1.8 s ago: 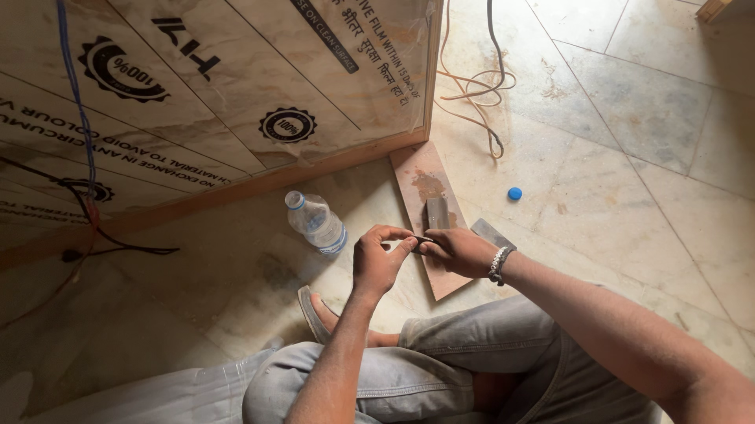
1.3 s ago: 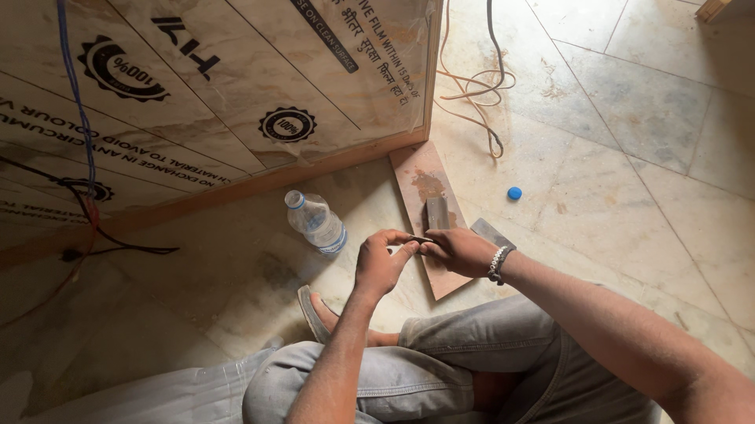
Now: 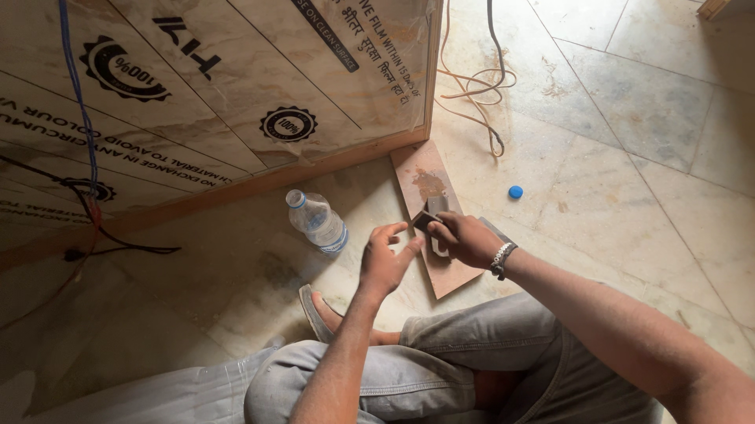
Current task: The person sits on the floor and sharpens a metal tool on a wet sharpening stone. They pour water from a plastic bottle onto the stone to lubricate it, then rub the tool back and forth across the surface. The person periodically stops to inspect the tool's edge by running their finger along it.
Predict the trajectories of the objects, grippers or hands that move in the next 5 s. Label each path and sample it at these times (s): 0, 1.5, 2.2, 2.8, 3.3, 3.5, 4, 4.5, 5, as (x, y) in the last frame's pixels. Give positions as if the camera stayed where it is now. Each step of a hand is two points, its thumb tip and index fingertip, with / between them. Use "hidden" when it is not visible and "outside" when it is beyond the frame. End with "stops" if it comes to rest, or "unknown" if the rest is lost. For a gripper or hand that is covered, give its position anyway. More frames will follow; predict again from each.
chisel with dark grey handle: (427, 223) (431, 215) (432, 215) (429, 216) (426, 218) (425, 220) (423, 226) (424, 225) (442, 200)
left hand: (420, 242)/(405, 225) (436, 252)/(412, 214) (436, 249)/(411, 214) (436, 249)/(412, 214) (435, 248)/(411, 215) (436, 248)/(410, 218) (436, 246)/(409, 217) (436, 246)/(410, 214) (408, 222)/(411, 223)
right hand: (429, 225)/(435, 235) (433, 216)/(438, 230) (435, 216)/(439, 228) (437, 210)/(434, 229) (433, 215)/(431, 230) (433, 217)/(430, 230) (423, 235)/(430, 218) (423, 236)/(433, 224) (439, 208)/(451, 216)

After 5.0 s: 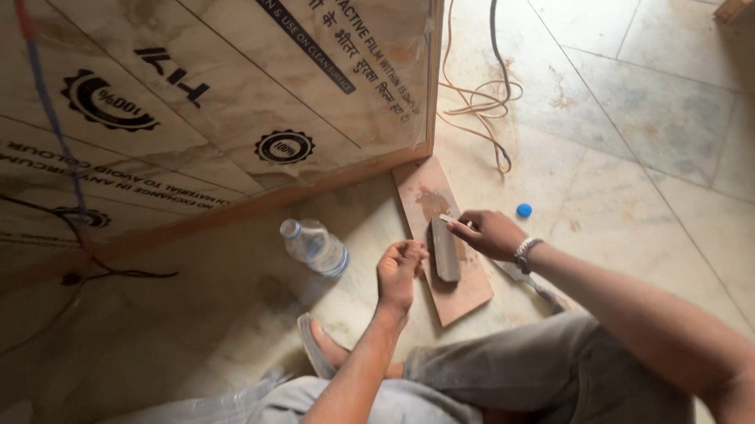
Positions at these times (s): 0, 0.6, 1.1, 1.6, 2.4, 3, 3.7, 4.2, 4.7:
chisel with dark grey handle: (452, 221) (457, 211) (493, 216) (505, 217) (547, 234) stops
left hand: (416, 243)/(419, 243) (418, 243)/(425, 246) (402, 237)/(418, 253) (407, 235)/(429, 245) (448, 265)/(449, 270) (476, 286)/(455, 240) (466, 262)/(459, 264) (416, 240)/(440, 256) (465, 269)/(456, 283)
right hand: (449, 226)/(462, 232) (451, 224)/(466, 222) (495, 228)/(502, 213) (516, 218)/(512, 216) (433, 265)/(428, 271) (429, 254)/(439, 291) (426, 256)/(449, 274) (421, 277)/(423, 263) (440, 285)/(450, 289)

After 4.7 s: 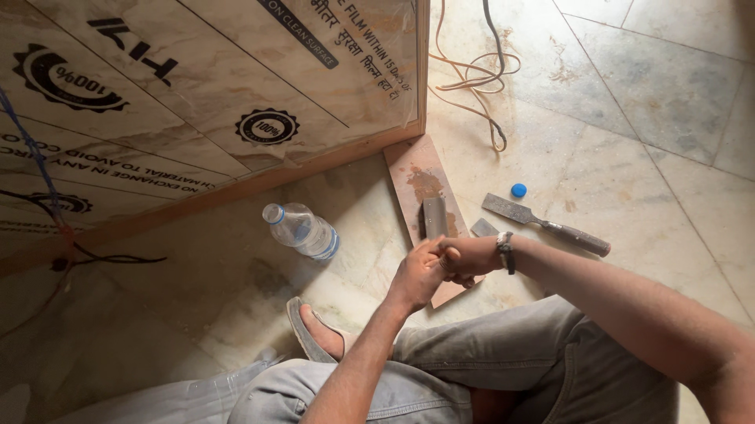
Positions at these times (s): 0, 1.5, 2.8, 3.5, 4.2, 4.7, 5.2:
left hand: (456, 256)/(450, 270) (414, 224)/(429, 229) (415, 226)/(430, 238) (421, 231)/(423, 227) (402, 229)/(404, 229) (399, 233)/(405, 234) (412, 227)/(419, 228)
right hand: (434, 272)/(444, 276) (418, 253)/(422, 244) (425, 249)/(429, 242) (426, 237)/(415, 235) (428, 258)/(403, 223) (420, 246)/(412, 227) (422, 238)/(422, 235)

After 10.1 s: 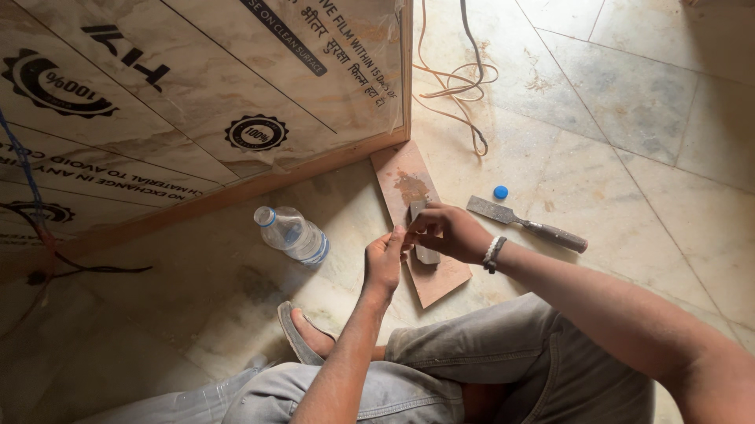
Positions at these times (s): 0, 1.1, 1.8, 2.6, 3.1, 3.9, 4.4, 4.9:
wide chisel with reddish-brown handle: (490, 245) (490, 245) (491, 258) (474, 330) (462, 272) (449, 290) (428, 272) (417, 273)
left hand: (400, 227)/(417, 239) (423, 237)/(424, 241) (422, 237)/(423, 238) (455, 264)/(435, 235) (447, 255)/(448, 264) (423, 247)/(432, 224) (403, 230)/(403, 221) (393, 224)/(404, 225)
right hand: (414, 240)/(411, 233) (480, 226)/(478, 213) (475, 242)/(484, 220) (463, 249)/(465, 240) (433, 202)/(429, 201) (426, 254)/(416, 247) (402, 253)/(415, 263) (401, 265)/(424, 267)

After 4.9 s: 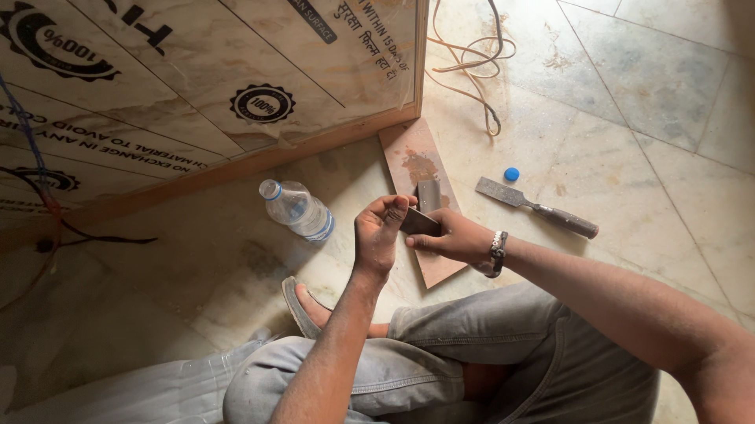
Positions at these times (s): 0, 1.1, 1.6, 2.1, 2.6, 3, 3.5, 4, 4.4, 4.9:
wide chisel with reddish-brown handle: (434, 233) (447, 229) (449, 232) (445, 235) (442, 236) (453, 229) (459, 223) (486, 209) (494, 207) (506, 205)
clear plastic water bottle with blue label: (300, 212) (300, 212) (300, 212) (300, 212) (300, 212) (300, 212) (296, 218) (357, 184) (368, 233) (361, 246)
left hand: (401, 202)/(413, 204) (395, 201)/(396, 196) (401, 202)/(408, 192) (408, 204)/(419, 189) (413, 205)/(417, 187) (386, 203)/(385, 200) (336, 211)/(269, 233) (377, 196)/(344, 162) (393, 244)/(370, 206) (380, 253)/(373, 222)
right hand: (408, 245)/(431, 247) (417, 228)/(434, 236) (415, 232)/(433, 242) (413, 232)/(430, 245) (414, 232)/(428, 244) (427, 212)/(430, 230) (431, 196)/(432, 215) (461, 166)/(454, 197) (460, 169)/(458, 195) (460, 187)/(476, 203)

